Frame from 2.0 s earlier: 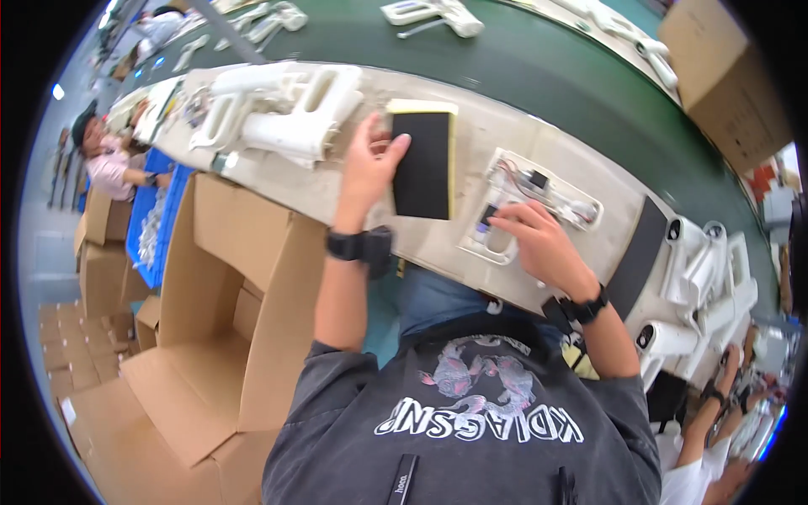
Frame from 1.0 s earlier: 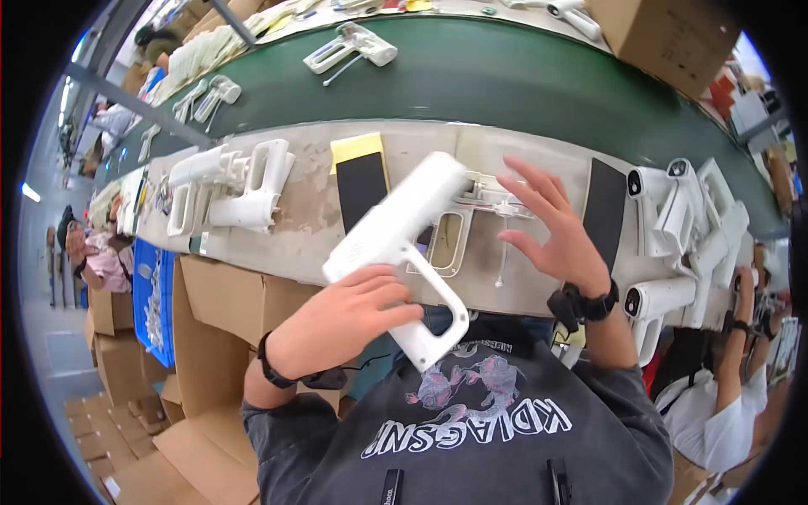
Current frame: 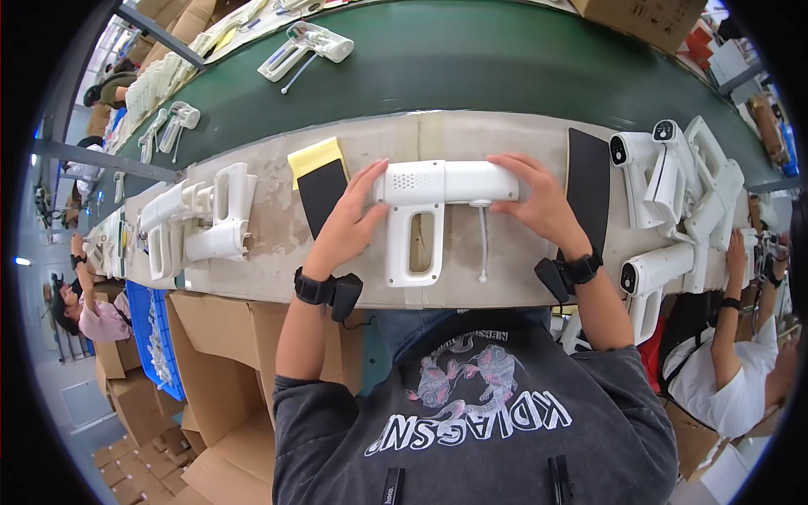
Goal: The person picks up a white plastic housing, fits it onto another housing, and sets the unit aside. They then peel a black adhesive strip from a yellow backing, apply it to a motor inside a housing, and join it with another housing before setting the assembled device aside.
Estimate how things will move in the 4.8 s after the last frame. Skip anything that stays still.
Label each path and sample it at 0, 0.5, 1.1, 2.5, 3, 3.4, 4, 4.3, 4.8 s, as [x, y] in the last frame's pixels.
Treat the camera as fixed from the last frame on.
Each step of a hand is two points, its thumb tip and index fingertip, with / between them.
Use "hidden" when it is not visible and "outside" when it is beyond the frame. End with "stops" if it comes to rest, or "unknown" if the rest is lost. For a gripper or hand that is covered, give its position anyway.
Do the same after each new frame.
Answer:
white housing with motor and wires: [439, 206] [439, 206] [441, 211] [517, 306] [738, 214] [706, 246] [666, 279] [649, 251] [650, 246]
white plastic housing cover: [436, 193] [437, 194] [441, 196] [510, 292] [743, 208] [712, 241] [669, 271] [652, 243] [653, 239]
left hand: [383, 210]/[388, 163] [397, 204]/[389, 163] [440, 153]/[432, 159] [493, 341]/[486, 279] [453, 293]/[468, 264] [512, 288]/[522, 273] [612, 318]/[639, 288] [616, 302]/[630, 277] [628, 314]/[654, 287]
right hand: [497, 208]/[492, 158] [495, 208]/[493, 158] [452, 146]/[455, 152] [532, 320]/[524, 261] [769, 285]/[758, 262] [743, 287]/[735, 273] [717, 264]/[706, 259] [708, 238]/[694, 232] [709, 240]/[703, 236]

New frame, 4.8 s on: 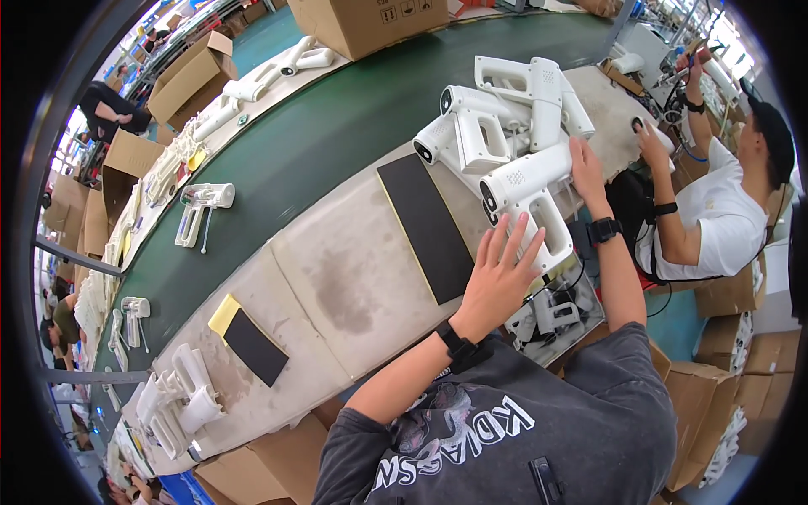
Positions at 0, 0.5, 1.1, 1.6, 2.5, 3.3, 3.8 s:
black foam sheet on yellow backing: [247, 341] [247, 341] [247, 341] [247, 341] [247, 341] [251, 340] [306, 391]
white housing with motor and wires: [205, 203] [205, 203] [205, 203] [222, 196] [318, 278] [325, 295] [325, 295]
left hand: [531, 269]/[533, 229] [528, 270]/[524, 226] [234, 220]/[210, 221] [215, 224]/[187, 217] [328, 324]/[293, 328] [262, 344]/[242, 351] [331, 408]/[300, 380]
right hand: [572, 139]/[569, 140] [584, 147]/[584, 145] [439, 293]/[430, 276] [451, 255]/[443, 242] [441, 246]/[435, 232] [440, 242]/[433, 229] [341, 351]/[318, 348]

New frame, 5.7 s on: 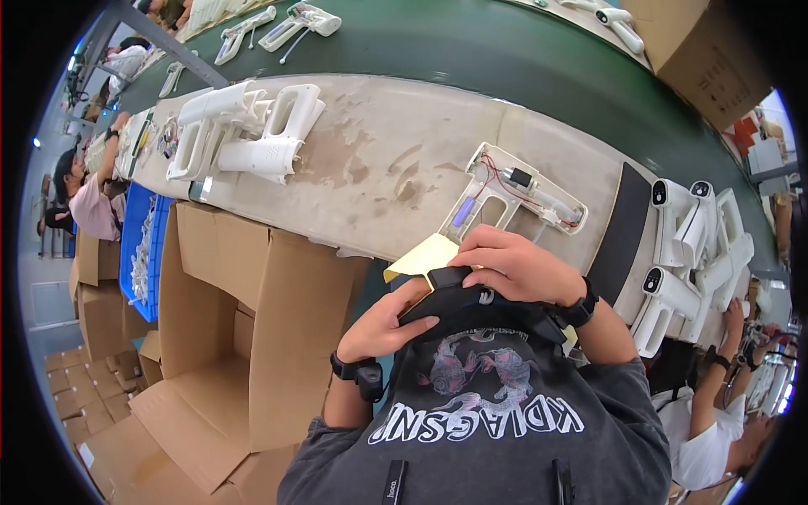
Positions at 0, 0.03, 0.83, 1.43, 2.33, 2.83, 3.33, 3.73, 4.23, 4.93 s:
black foam sheet on yellow backing: [432, 283] [432, 282] [378, 249] [367, 148] stops
white housing with motor and wires: [515, 192] [515, 192] [515, 192] [515, 192] [515, 192] [515, 192] [515, 192] [515, 192] [533, 196] [521, 238]
white plastic housing cover: [275, 141] [275, 141] [275, 141] [275, 141] [446, 230] [521, 206] [527, 181] [528, 184] [531, 187] [527, 226]
small black adhesive strip: [448, 275] [448, 274] [466, 209] [465, 212] [465, 212] hidden hidden hidden hidden hidden
left hand: [434, 324]/[440, 283] [433, 325]/[438, 283] [383, 277]/[359, 224] [314, 151]/[302, 136] [406, 311]/[446, 296] [455, 212]/[472, 163] [487, 163]/[481, 122] [483, 174]/[485, 135] [487, 183]/[482, 145] [516, 200]/[503, 178]
right hand: [468, 279]/[453, 262] [468, 277]/[453, 259] [479, 216]/[460, 202] [574, 229]/[563, 218] [538, 224]/[536, 170] [570, 226]/[585, 177] [557, 223]/[582, 183] [560, 230]/[582, 191] [564, 222]/[573, 193] [592, 230]/[586, 208]

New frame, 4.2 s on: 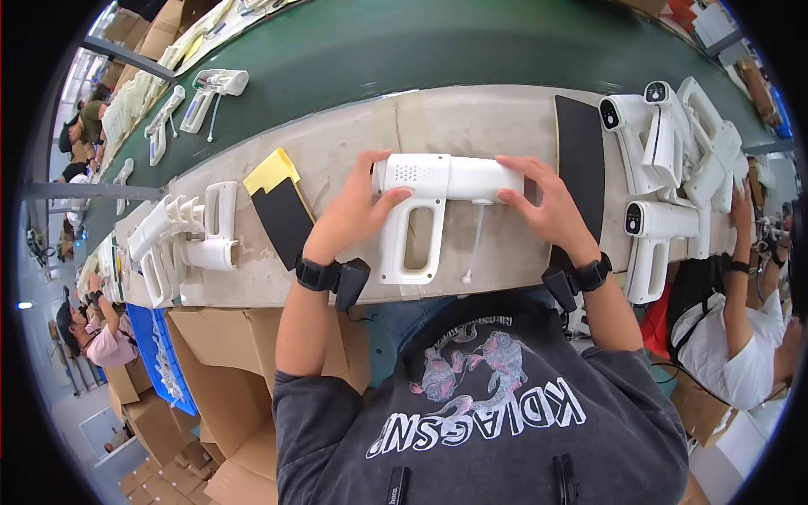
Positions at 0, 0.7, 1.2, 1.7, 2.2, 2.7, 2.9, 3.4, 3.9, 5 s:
white housing with motor and wires: [439, 199] [434, 256] [486, 249] [763, 191] [739, 166] [718, 153] [721, 159] [723, 135] stops
white plastic housing cover: [437, 187] [430, 248] [485, 237] [779, 197] [753, 168] [732, 155] [735, 161] [733, 127] stops
white housing with motor and wires: [217, 88] [217, 88] [217, 88] [217, 88] [217, 88] [217, 88] [217, 88] [217, 88] [217, 88] [291, 80]
left hand: [404, 190]/[384, 151] [427, 208]/[414, 181] [420, 208]/[415, 177] [367, 208]/[381, 193] [362, 214]/[376, 200] [373, 225]/[386, 213] [377, 218]/[390, 206] [290, 197]/[295, 185] [245, 124]/[215, 127] [280, 124]/[233, 120]
right hand: [503, 194]/[503, 158] [538, 191]/[527, 165] [563, 212]/[554, 185] [770, 249]/[760, 221] [749, 204]/[746, 196] [708, 173]/[701, 177] [703, 174]/[701, 179] [689, 200]/[688, 187] [482, 229]/[479, 220] [487, 228]/[486, 224]

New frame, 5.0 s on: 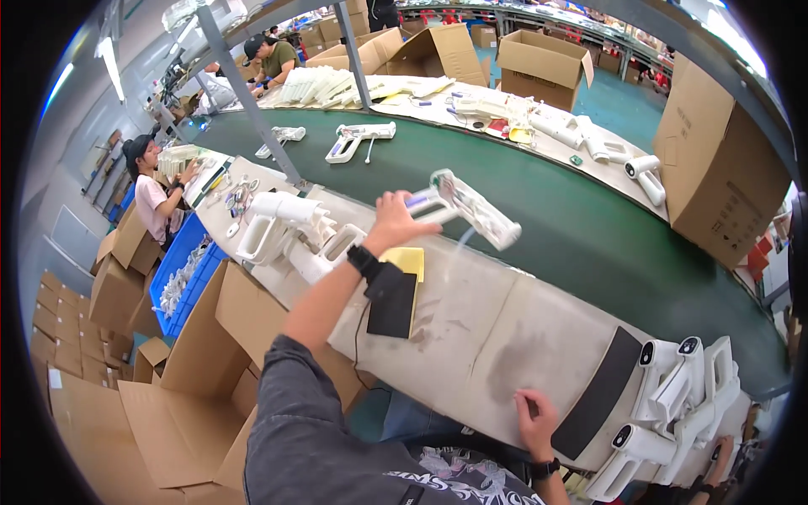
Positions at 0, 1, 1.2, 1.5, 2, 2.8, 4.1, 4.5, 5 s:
black foam sheet on yellow backing: [395, 297] [395, 297] [399, 288] [389, 296] [463, 396] [452, 405] [424, 416] [425, 405] [416, 401]
white housing with motor and wires: [463, 206] [494, 335] stops
small black adhesive strip: hidden hidden hidden hidden hidden [465, 407] [502, 317] stops
left hand: [437, 231]/[405, 195] [439, 339]/[404, 303] [413, 309]/[374, 283] [403, 317]/[377, 293] [456, 437]/[466, 389] [459, 425]/[458, 410] [422, 409]/[431, 391] [428, 395]/[434, 381] [423, 392]/[427, 375]
right hand: [519, 397]/[520, 394] [518, 394]/[519, 388] [518, 393]/[518, 388] [518, 393]/[517, 388] [483, 393]/[488, 365] [477, 410]/[476, 389] [500, 323]/[503, 309] [453, 402]/[450, 382] [445, 404]/[445, 383]

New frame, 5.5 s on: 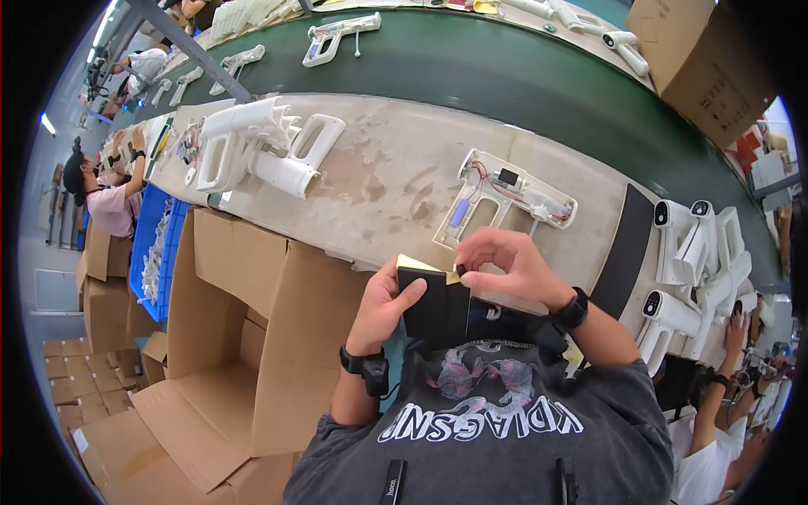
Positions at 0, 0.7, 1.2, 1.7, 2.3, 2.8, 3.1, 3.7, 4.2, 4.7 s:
black foam sheet on yellow backing: [433, 298] [399, 277] [385, 172] stops
white plastic housing cover: [232, 133] [232, 133] [232, 133] [230, 127] [426, 147] [513, 185] stops
small black adhesive strip: [461, 270] [460, 208] [459, 210] [459, 210] [459, 210] hidden hidden hidden hidden hidden
left hand: [422, 280]/[424, 256] [381, 266]/[381, 244] [355, 179]/[335, 167] [239, 144]/[201, 138] [402, 198]/[348, 171] [476, 182]/[453, 127] [480, 175]/[480, 136] [480, 184]/[487, 153] stops
right hand: [467, 277]/[457, 252] [458, 221]/[454, 193] [511, 242]/[505, 226] [558, 257]/[554, 249] [558, 225]/[580, 182] [559, 220]/[574, 188] [559, 223]/[573, 192] [557, 228]/[567, 191] stops

